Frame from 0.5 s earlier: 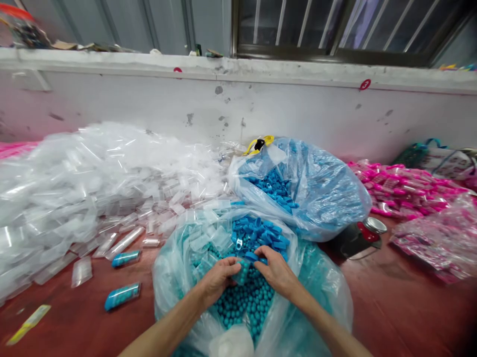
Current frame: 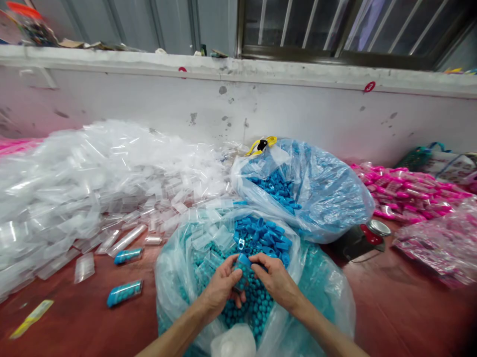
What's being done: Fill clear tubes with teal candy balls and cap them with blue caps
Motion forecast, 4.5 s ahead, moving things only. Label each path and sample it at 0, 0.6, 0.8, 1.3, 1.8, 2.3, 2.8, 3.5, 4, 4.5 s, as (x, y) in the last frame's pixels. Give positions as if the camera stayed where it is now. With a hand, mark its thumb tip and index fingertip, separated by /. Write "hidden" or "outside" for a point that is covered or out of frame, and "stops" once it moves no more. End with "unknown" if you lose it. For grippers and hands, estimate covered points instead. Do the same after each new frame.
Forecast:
clear tube of teal candy: (241, 277) (237, 279) (238, 277) (239, 277) (242, 278) (221, 272) (136, 298) stops
blue cap: (244, 261) (239, 267) (240, 266) (237, 262) (240, 263) (222, 261) hidden hidden hidden hidden
clear tube of teal candy: hidden hidden hidden hidden hidden hidden hidden (222, 231) (233, 267) (239, 262)
left hand: (244, 269)/(245, 257) (242, 269)/(240, 261) (243, 268)/(241, 256) (244, 266)/(241, 260) (246, 269)/(246, 260) (222, 265)/(222, 258) (185, 261)/(191, 250) (226, 255)/(224, 238) (234, 288)/(240, 288) (254, 267)/(253, 265)
right hand: (253, 264)/(244, 262) (249, 266)/(245, 255) (245, 262)/(240, 246) (234, 298)/(236, 254) (230, 299)/(239, 256) (227, 306)/(229, 259) (230, 272)/(225, 265) (247, 258)/(246, 261) (252, 274)/(254, 267) (264, 263)/(268, 265)

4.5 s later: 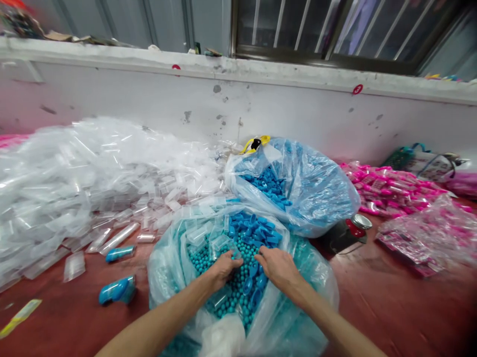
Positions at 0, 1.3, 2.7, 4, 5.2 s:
clear tube of teal candy: (230, 257) (227, 258) (232, 271) (229, 278) (227, 274)
blue cap: hidden (244, 243) (238, 260) (233, 265) (227, 261)
left hand: (245, 261)/(244, 259) (231, 258)/(228, 257) (237, 274)/(237, 253) (235, 268)/(235, 256) unknown
right hand: (255, 257)/(258, 259) (242, 247)/(239, 241) (240, 262)/(249, 269) (238, 264)/(238, 263) (219, 313)/(227, 253)

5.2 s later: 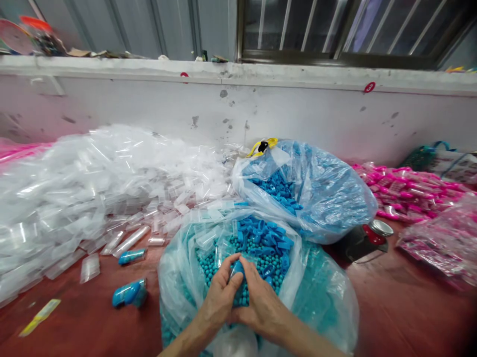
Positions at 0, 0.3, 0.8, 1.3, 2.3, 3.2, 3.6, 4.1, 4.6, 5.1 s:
clear tube of teal candy: (238, 281) (241, 287) (189, 265) (152, 298) stops
blue cap: (238, 268) (239, 271) (192, 255) hidden hidden hidden hidden hidden hidden hidden
clear tube of teal candy: hidden hidden hidden (221, 257) (246, 275) (243, 271) (244, 277) (241, 279) (239, 278) (241, 272)
blue cap: hidden hidden hidden hidden (261, 273) (251, 261) (248, 263) (244, 265) (241, 265) (240, 261)
right hand: (231, 323)/(237, 259) (232, 308)/(233, 264) (242, 281)/(238, 258) (236, 287)/(233, 290) (265, 304)/(259, 299) (253, 267)/(247, 254) (257, 266)/(246, 256) (255, 271)/(242, 267) (253, 271)/(246, 266) (239, 290)/(239, 254)

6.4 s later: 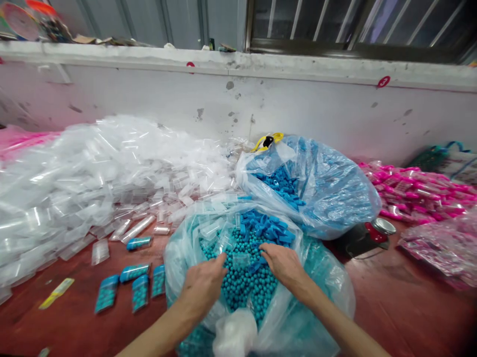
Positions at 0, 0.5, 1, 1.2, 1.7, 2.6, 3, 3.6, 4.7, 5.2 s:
clear tube of teal candy: (242, 260) (246, 248) (249, 252) (251, 254) (254, 258) (257, 258) (258, 258) (256, 259) (250, 259) (250, 265)
blue cap: hidden hidden hidden (260, 251) (264, 248) (263, 247) (264, 248) (258, 249) (250, 247) (248, 253)
left hand: (223, 266)/(224, 259) (245, 246)/(246, 240) (236, 267)/(242, 268) (241, 269)/(248, 263) (258, 269)/(257, 266) (259, 264)/(259, 261) (266, 254)/(263, 257) (263, 252)/(257, 242) (257, 252)/(253, 241) (255, 254)/(254, 252)
right hand: (262, 255)/(259, 255) (254, 261)/(253, 249) (263, 257)/(255, 254) (263, 258)/(258, 253) (266, 250)/(264, 247) (270, 245)/(267, 251) (271, 245)/(264, 246) (266, 245)/(262, 255) (244, 283)/(248, 241) (241, 280)/(244, 245)

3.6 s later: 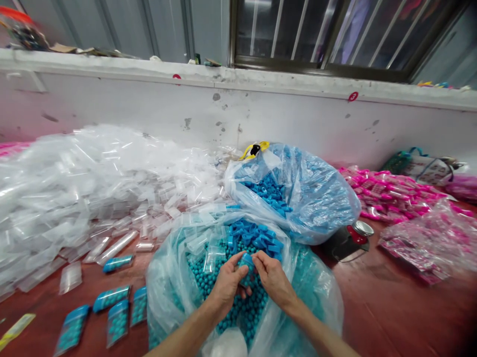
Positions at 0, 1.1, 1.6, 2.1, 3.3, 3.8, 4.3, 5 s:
clear tube of teal candy: (245, 273) (239, 273) (239, 279) (142, 275) (126, 294) stops
blue cap: (247, 261) (238, 259) (236, 266) (145, 271) hidden hidden hidden hidden
clear tube of teal candy: (213, 262) (213, 262) (213, 262) (213, 262) hidden (232, 274) (239, 269) (236, 265)
left hand: (251, 265)/(247, 253) (245, 265)/(242, 253) (244, 267)/(243, 265) (145, 269)/(148, 262) (212, 273)/(218, 274) (233, 281)/(236, 276) (238, 275)/(240, 276) (245, 260)/(243, 263)
right hand: (254, 257)/(251, 267) (233, 300)/(237, 253) (229, 297)/(232, 258) (239, 284)/(233, 270) (257, 258)/(256, 240) (252, 268)/(251, 271) (262, 259)/(257, 260) (252, 255)/(240, 254)

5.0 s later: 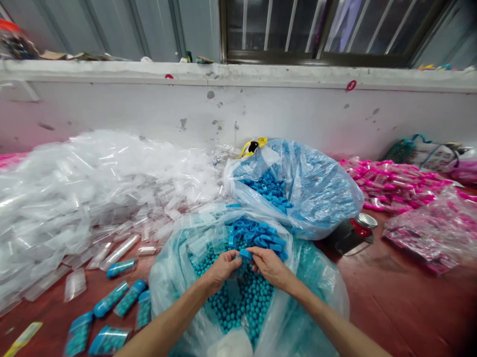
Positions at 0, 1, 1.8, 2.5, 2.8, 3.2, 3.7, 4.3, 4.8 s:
clear tube of teal candy: (237, 265) (236, 270) (232, 275) (235, 278) (234, 278) (233, 285) (135, 297) (101, 322) (101, 322)
blue cap: (245, 255) (238, 257) (235, 263) (237, 267) (233, 264) (230, 272) (140, 290) hidden hidden
clear tube of teal candy: hidden hidden hidden hidden hidden hidden (221, 298) (229, 283) (233, 273)
left hand: (247, 259)/(245, 262) (242, 263)/(239, 247) (239, 267)/(238, 259) (238, 274)/(234, 250) (239, 270)/(239, 257) (238, 274)/(238, 270) (135, 280)/(133, 263) (227, 287)/(234, 279) (235, 281)/(237, 279)
right hand: (254, 254)/(241, 253) (244, 257)/(240, 260) (245, 260)/(245, 240) (232, 288)/(230, 258) (229, 300)/(230, 256) (219, 302)/(227, 259) (231, 299)/(228, 285) (237, 288)/(235, 282) (263, 254)/(258, 250)

